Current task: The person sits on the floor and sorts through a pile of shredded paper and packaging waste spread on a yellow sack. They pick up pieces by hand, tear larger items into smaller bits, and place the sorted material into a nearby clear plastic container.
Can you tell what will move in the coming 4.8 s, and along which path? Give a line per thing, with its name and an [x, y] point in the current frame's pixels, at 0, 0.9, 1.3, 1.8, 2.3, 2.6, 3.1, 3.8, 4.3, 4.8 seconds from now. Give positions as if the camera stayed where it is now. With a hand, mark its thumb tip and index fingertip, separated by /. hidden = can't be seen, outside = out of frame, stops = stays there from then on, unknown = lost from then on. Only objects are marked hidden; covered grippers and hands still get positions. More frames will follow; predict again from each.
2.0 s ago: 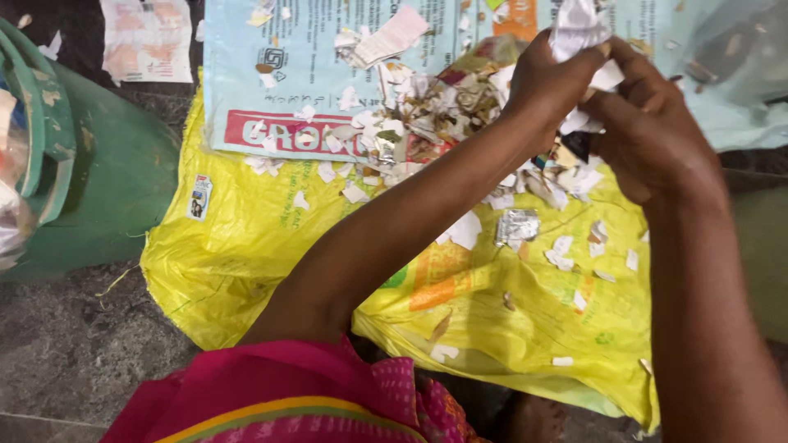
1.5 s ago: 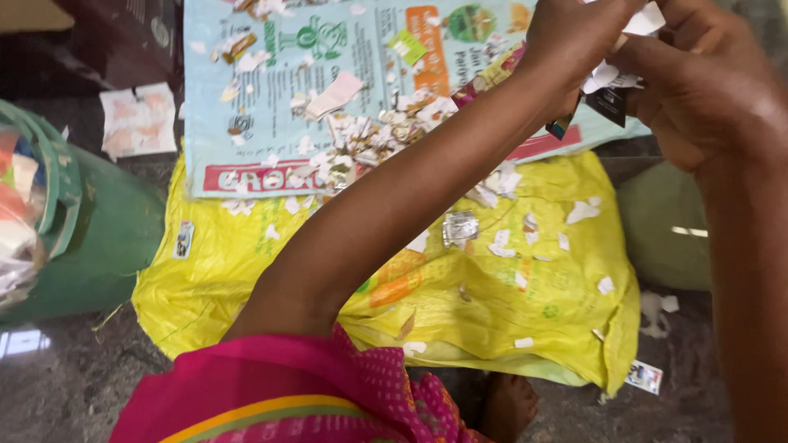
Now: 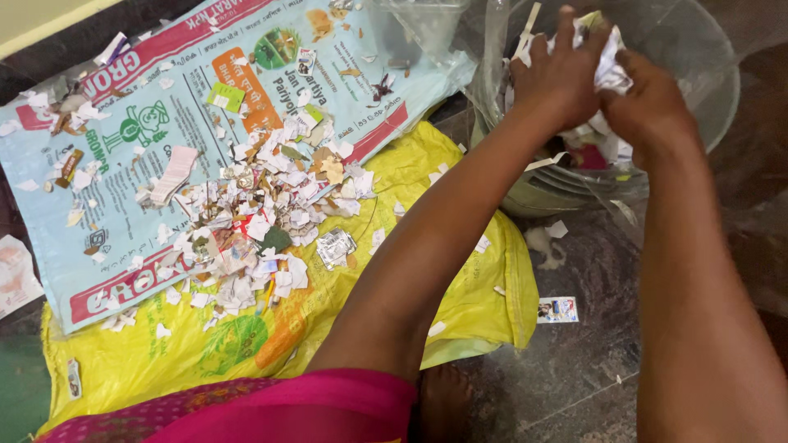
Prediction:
handful of white paper and wrappers: [601, 55] [560, 70] [560, 70] [560, 70] [560, 70] [560, 70] hidden hidden hidden hidden
left hand: [596, 100]/[606, 29] [569, 128]/[555, 123] [570, 132]/[557, 121] [574, 119]/[580, 107] [600, 28]/outside [413, 29]/outside [162, 143]/[178, 124] [169, 211]/[169, 202] [202, 215]/[201, 201] [229, 231]/[198, 211]
right hand: [593, 92]/[621, 41] [565, 166]/[574, 156] [571, 165]/[576, 158] [584, 123]/[589, 116] [576, 18]/[570, 6] [418, 16]/outside [172, 132]/[159, 114] [170, 202]/[166, 192] [230, 209]/[213, 175] [261, 209]/[247, 180]

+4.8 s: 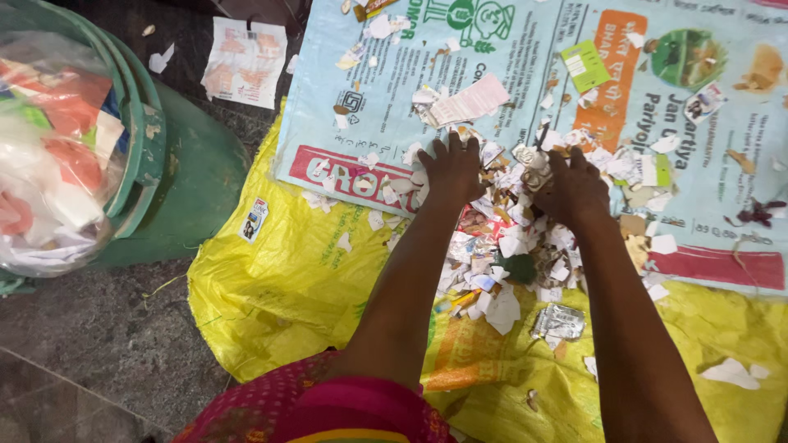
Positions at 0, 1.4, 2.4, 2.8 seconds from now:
white and orange plastic packet: [244, 63] [244, 63] [244, 63] [280, 61]
left hand: [480, 187]/[470, 140] [502, 168]/[519, 114] [279, 97]/[257, 65] [265, 57]/[239, 48]
right hand: [539, 199]/[552, 152] [532, 180]/[550, 126] [328, 154]/[314, 96] [282, 85]/[268, 45]

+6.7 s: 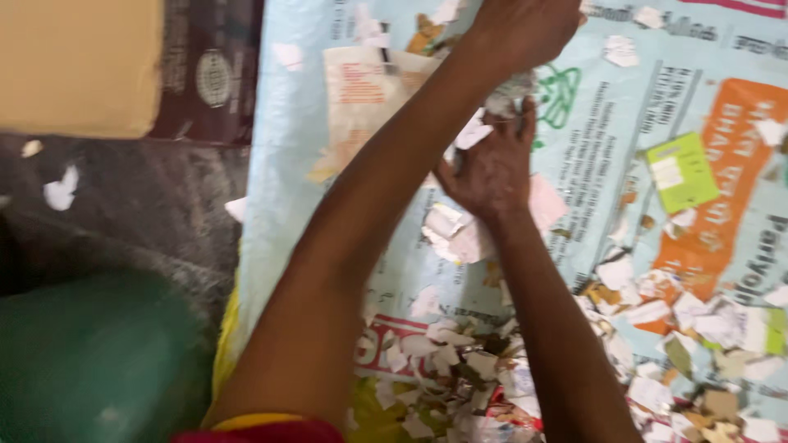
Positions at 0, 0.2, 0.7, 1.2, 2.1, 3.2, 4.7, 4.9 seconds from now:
white and orange plastic packet: [367, 101] [402, 135] [508, 108] [448, 189] stops
yellow candy wrapper: [422, 36] [418, 44] [406, 70] [422, 107] [459, 196] stops
grey-green foil wrapper: [511, 94] [514, 60] hidden hidden [563, 179] stops
left hand: [567, 26]/[549, 12] [480, 37]/[452, 39] [502, 127]/[488, 71] unknown
right hand: [431, 152]/[460, 129] [435, 141]/[474, 127] [458, 148]/[473, 80] [517, 48]/[543, 26] [439, 323]/[459, 277] outside outside outside

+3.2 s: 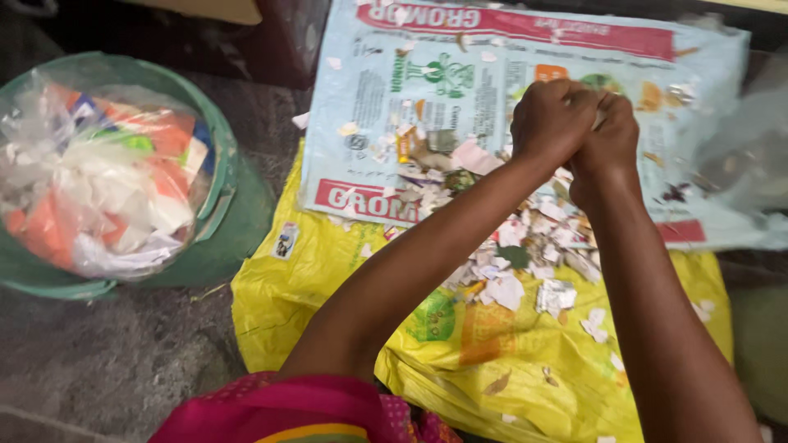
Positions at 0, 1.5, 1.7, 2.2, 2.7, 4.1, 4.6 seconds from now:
left hand: [589, 98]/[584, 95] outside outside outside outside [461, 138]/[456, 130] [479, 173]/[475, 159]
right hand: [562, 118]/[583, 106] outside outside outside outside [500, 178]/[511, 141] [494, 182]/[499, 150]

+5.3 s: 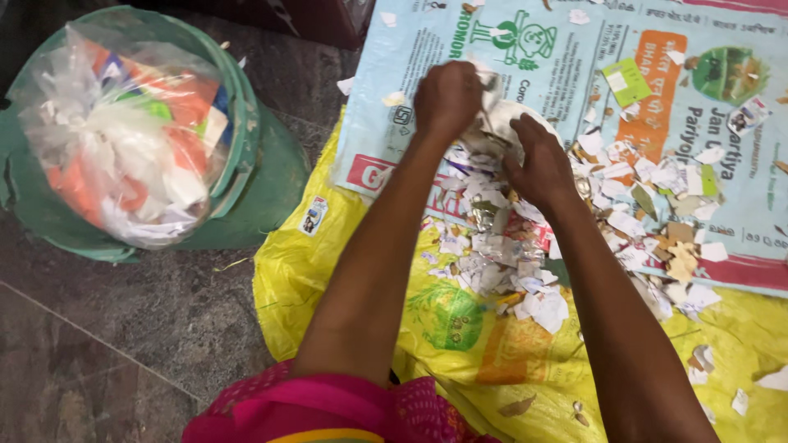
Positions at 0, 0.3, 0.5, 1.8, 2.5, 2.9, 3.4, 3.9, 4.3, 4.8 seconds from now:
pink paper slip: [485, 81] [419, 106] [387, 87] [436, 94] stops
small bunch of beige and white scraps: hidden hidden hidden [599, 148] outside outside hidden hidden hidden hidden
grey-green foil wrapper: [520, 109] [520, 109] [520, 109] [520, 109] [520, 109] [520, 109] [520, 109] [520, 109] [520, 109] [538, 107]
left hand: [474, 78]/[473, 85] [394, 87]/[391, 75] [435, 106]/[434, 96] [591, 167]/[593, 153] outside outside outside outside outside [583, 118]/[581, 121]
right hand: [506, 159]/[516, 121] [514, 167]/[523, 134] [521, 171]/[537, 135] [593, 177]/[607, 146] outside unknown

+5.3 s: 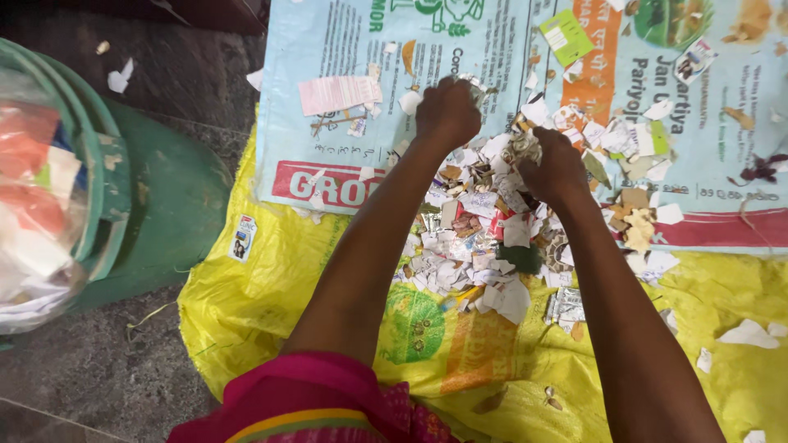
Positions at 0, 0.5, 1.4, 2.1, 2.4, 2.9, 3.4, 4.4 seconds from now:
handful of shredded paper and foil: hidden [512, 142] [502, 172] [532, 129] [542, 135] [682, 166] outside hidden
left hand: [469, 110]/[467, 94] [473, 118]/[472, 81] [488, 189]/[501, 145] [519, 134]/[524, 114] [534, 130]/[545, 128] [677, 152]/[685, 151] outside unknown
right hand: [521, 164]/[539, 130] [505, 164]/[533, 112] [507, 184]/[507, 155] [509, 160]/[518, 134] [516, 177]/[533, 129] [641, 226]/[665, 184] outside unknown

